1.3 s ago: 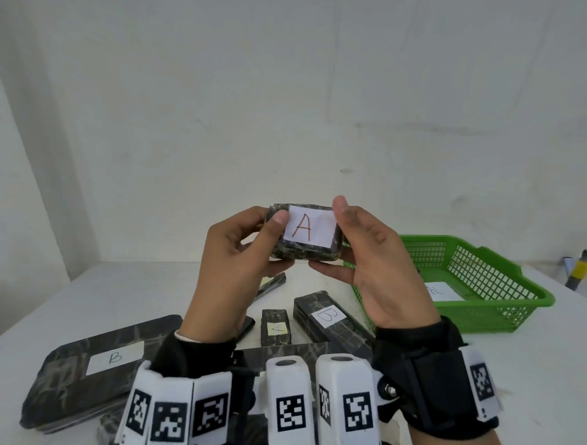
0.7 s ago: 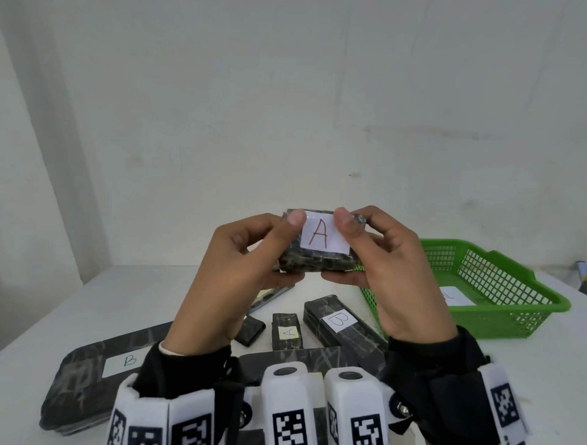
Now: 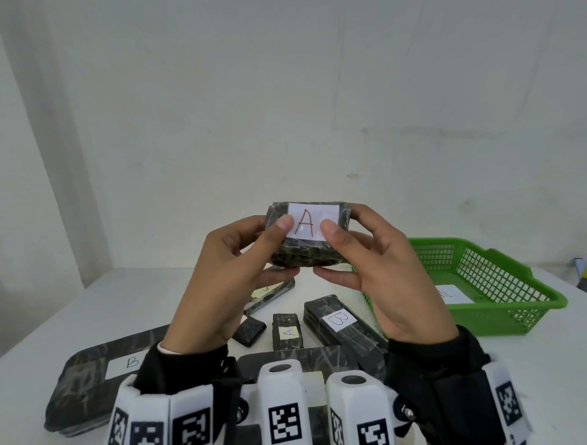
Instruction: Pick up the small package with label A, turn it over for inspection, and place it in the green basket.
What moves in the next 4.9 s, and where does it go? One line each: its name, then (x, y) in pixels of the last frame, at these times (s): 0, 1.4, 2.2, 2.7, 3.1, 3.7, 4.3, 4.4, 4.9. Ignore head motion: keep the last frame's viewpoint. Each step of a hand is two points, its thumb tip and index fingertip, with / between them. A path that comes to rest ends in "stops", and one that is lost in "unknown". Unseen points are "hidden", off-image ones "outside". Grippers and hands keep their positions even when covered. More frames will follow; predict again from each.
small dark wrapped package with white label and red A: (308, 233) (313, 226) (325, 244) (325, 249) (320, 247) (309, 244) (304, 237) (308, 238) (312, 239)
left hand: (292, 225)/(299, 228) (292, 235)/(290, 202) (304, 224)/(314, 231) (320, 222)/(312, 238) (313, 221)/(305, 242) (290, 217)/(292, 242) (293, 241)/(292, 218) (293, 238)/(296, 218) (293, 245)/(298, 216)
right hand: (327, 225)/(318, 209) (348, 218)/(331, 208) (360, 214)/(335, 199) (346, 220)/(327, 223) (336, 225)/(322, 225) (325, 240)/(315, 219) (320, 247)/(313, 212) (322, 247)/(315, 213) (333, 233)/(323, 205)

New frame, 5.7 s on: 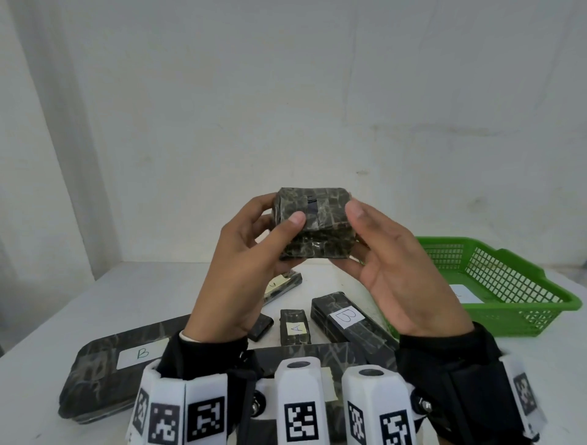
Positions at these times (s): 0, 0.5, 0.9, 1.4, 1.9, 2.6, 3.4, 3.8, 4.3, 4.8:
small dark wrapped package with white label and red A: (314, 222) (312, 229) (314, 235) (330, 238) (337, 241) (324, 230) (323, 218) (321, 220) (322, 231) (325, 238)
left hand: (312, 218)/(299, 199) (303, 213)/(306, 211) (302, 212)/(305, 221) (308, 212)/(326, 223) (327, 220)/(333, 224) (315, 215)/(316, 211) (312, 223)/(299, 185) (304, 221)/(298, 189) (309, 235)/(298, 207) (303, 223)/(298, 220)
right hand: (342, 206)/(330, 198) (347, 217)/(326, 209) (350, 215)/(333, 220) (361, 208)/(360, 229) (350, 216)/(360, 229) (328, 235)/(335, 212) (362, 217)/(348, 198) (354, 226)/(344, 195) (357, 220)/(343, 209) (353, 219)/(346, 219)

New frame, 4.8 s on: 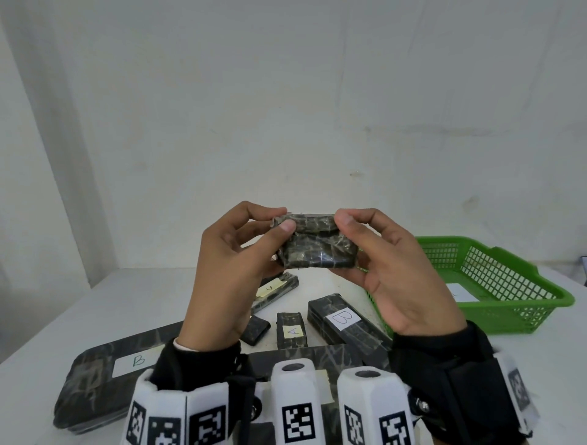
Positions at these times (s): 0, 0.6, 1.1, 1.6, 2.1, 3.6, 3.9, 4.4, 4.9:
small dark wrapped package with white label and red A: (316, 241) (323, 243) (325, 234) (327, 237) (317, 238) (326, 249) (322, 247) (320, 244) (314, 233)
left hand: (294, 226)/(289, 224) (320, 242)/(301, 217) (315, 244)/(302, 205) (303, 229)/(305, 210) (299, 223)/(295, 207) (317, 226)/(315, 249) (306, 218)/(310, 243) (300, 227)/(305, 232) (303, 238)/(307, 213)
right hand: (342, 222)/(336, 221) (336, 231)/(344, 220) (336, 235)/(343, 214) (346, 230)/(350, 207) (353, 214)/(345, 194) (340, 228)/(338, 236) (330, 239)/(331, 232) (327, 250)/(324, 220) (322, 240)/(335, 207)

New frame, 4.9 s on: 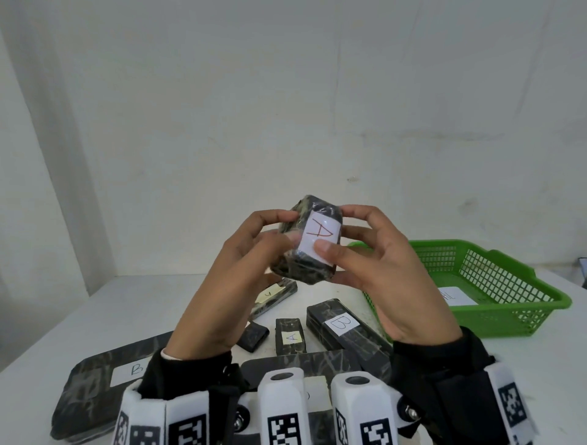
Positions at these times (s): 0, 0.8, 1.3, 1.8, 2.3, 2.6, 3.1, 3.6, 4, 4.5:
small dark wrapped package with white label and red A: (309, 239) (312, 238) (321, 242) (323, 253) (327, 261) (330, 260) (328, 255) (321, 253) (322, 249) (304, 235)
left hand: (298, 245)/(302, 220) (313, 245)/(310, 212) (320, 240)/(311, 231) (329, 255)/(315, 246) (335, 270)/(315, 256) (334, 257)/(310, 258) (317, 244)/(307, 250) (316, 246)/(298, 257) (323, 238)/(309, 217) (288, 205)/(291, 226)
right hand: (318, 247)/(330, 213) (331, 232)/(316, 211) (348, 221)/(331, 223) (344, 218)/(326, 231) (341, 218)/(319, 221) (337, 228)/(324, 221) (337, 234)/(321, 222) (340, 220)/(322, 237) (350, 212)/(315, 225) (322, 247)/(319, 218)

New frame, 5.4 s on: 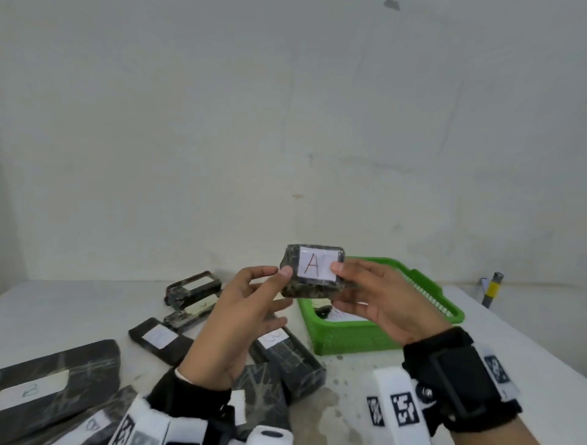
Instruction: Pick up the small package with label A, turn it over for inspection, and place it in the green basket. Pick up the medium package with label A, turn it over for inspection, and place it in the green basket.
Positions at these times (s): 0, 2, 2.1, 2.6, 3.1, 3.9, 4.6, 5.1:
small dark wrapped package with white label and red A: (313, 271) (346, 300) stops
medium dark wrapped package with cream label A: (193, 289) (193, 289) (193, 289) (193, 289) (193, 289) (196, 273) (190, 313) (209, 374)
left hand: (291, 270)/(285, 270) (316, 312)/(308, 297) (316, 312)/(306, 297) (264, 285)/(261, 286) (124, 287)/(123, 289) (133, 285)/(133, 286) (168, 301)/(170, 294) (194, 342)/(193, 309)
right hand: (336, 271)/(327, 269) (365, 298)/(367, 295) (366, 296)/(367, 295) (351, 281)/(353, 284) (223, 260)/(232, 265) (201, 258)/(208, 261) (204, 298)/(209, 288) (257, 342)/(240, 339)

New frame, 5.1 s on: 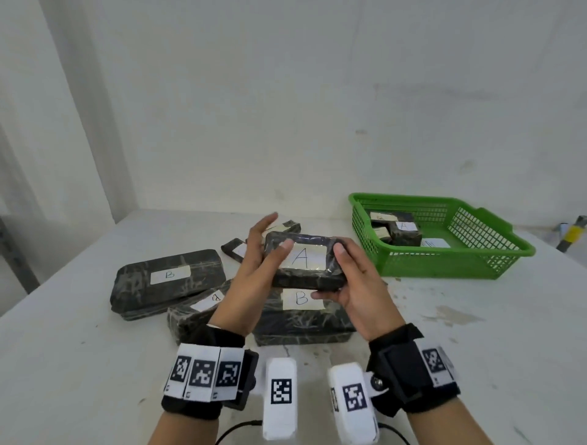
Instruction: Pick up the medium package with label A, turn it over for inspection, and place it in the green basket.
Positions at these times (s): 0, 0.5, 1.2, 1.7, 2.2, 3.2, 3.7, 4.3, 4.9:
medium dark wrapped package with cream label A: (304, 261) (313, 265) (316, 273) (312, 270) (312, 273) (316, 280) (309, 268) (308, 261) (311, 257)
left hand: (292, 236)/(287, 214) (302, 243)/(306, 241) (309, 257)/(307, 253) (303, 262)/(302, 248) (288, 250)/(298, 257) (308, 259)/(311, 260) (304, 266)/(295, 248) (298, 257)/(287, 223) (295, 269)/(289, 227)
right hand: (336, 245)/(323, 241) (344, 246)/(330, 257) (342, 248)/(330, 259) (334, 257)/(329, 262) (340, 251)/(328, 264) (330, 256)/(336, 277) (336, 254)/(330, 250) (329, 261)/(333, 232) (333, 262)/(329, 251)

